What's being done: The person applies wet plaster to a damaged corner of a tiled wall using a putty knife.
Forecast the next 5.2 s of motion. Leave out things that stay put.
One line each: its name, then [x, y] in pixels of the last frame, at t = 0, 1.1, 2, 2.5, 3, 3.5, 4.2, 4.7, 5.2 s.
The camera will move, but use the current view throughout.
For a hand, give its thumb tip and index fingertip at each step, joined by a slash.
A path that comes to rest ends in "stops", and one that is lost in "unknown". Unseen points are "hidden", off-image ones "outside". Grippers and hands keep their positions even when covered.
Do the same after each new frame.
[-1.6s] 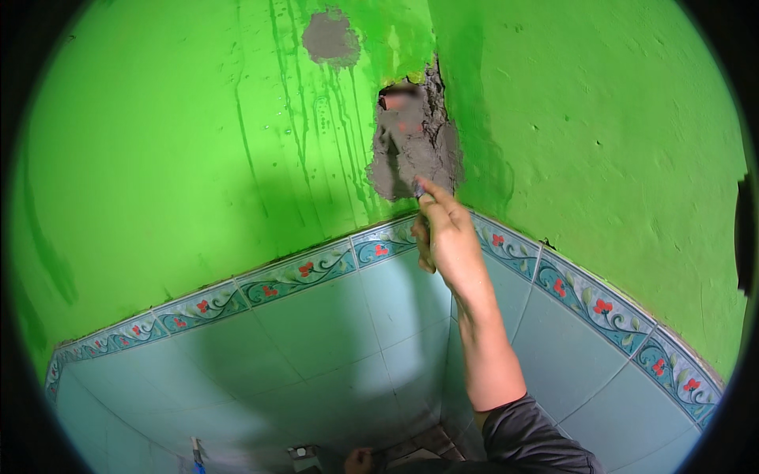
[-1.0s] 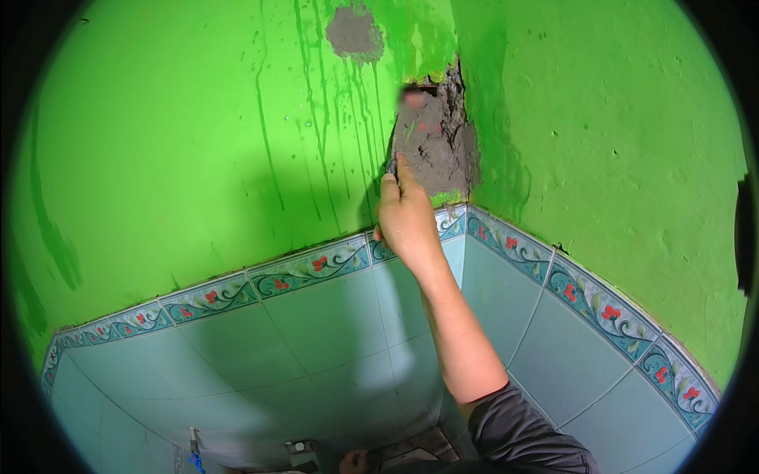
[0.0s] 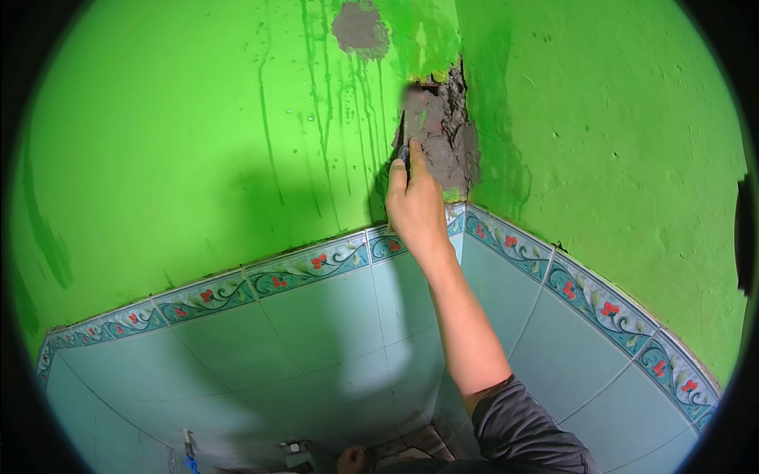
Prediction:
putty knife with patterned handle: [410, 145] [409, 223] [434, 202] [420, 202] [425, 211] [412, 205] [411, 203] [440, 199] [437, 177]
right hand: [400, 165]/[423, 142] [401, 258]/[420, 223] [432, 236]/[442, 206] [421, 231]/[424, 205] [429, 245]/[435, 214] [409, 235]/[421, 203] [409, 234]/[414, 209] [434, 225]/[445, 202] [438, 197]/[442, 178]

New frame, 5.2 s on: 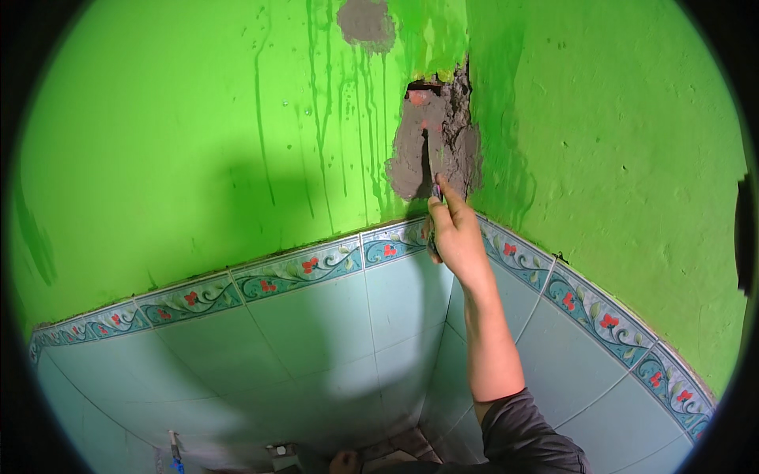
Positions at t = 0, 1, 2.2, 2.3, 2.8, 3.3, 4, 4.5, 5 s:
putty knife with patterned handle: [436, 180] [432, 196] [412, 175] [427, 180] [396, 157] [388, 131] [447, 201] [425, 201] [440, 204]
right hand: [437, 202]/[441, 181] [436, 216]/[434, 195] [411, 199]/[413, 169] [421, 205]/[427, 176] [389, 172]/[399, 155] [375, 140]/[388, 126] [434, 224]/[451, 202] [418, 232]/[426, 203] [427, 232]/[442, 205]

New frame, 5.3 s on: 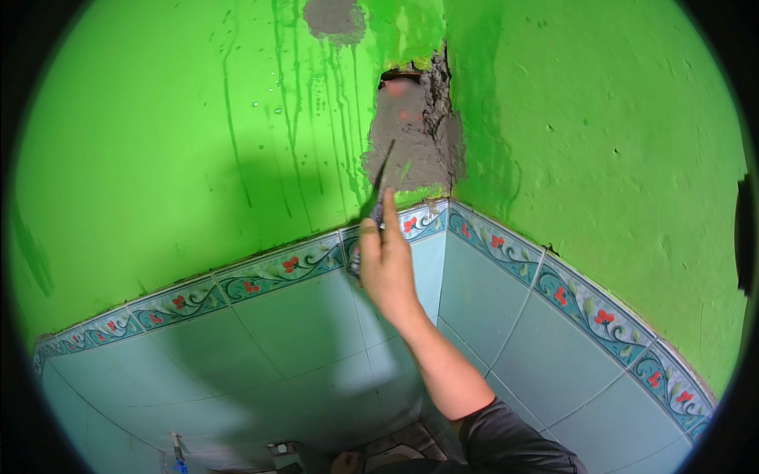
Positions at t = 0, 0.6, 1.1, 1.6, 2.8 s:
putty knife with patterned handle: [382, 198] [373, 168] [388, 151] [402, 177] [293, 358]
left hand: [358, 453]/[353, 452] [360, 452]/[354, 450] [360, 451]/[352, 450] [361, 455]/[352, 454] [341, 473]/[339, 471]
right hand: [365, 225]/[390, 197] [361, 190]/[381, 166] [386, 169]/[392, 150] [389, 198]/[405, 169] [303, 392]/[300, 333]

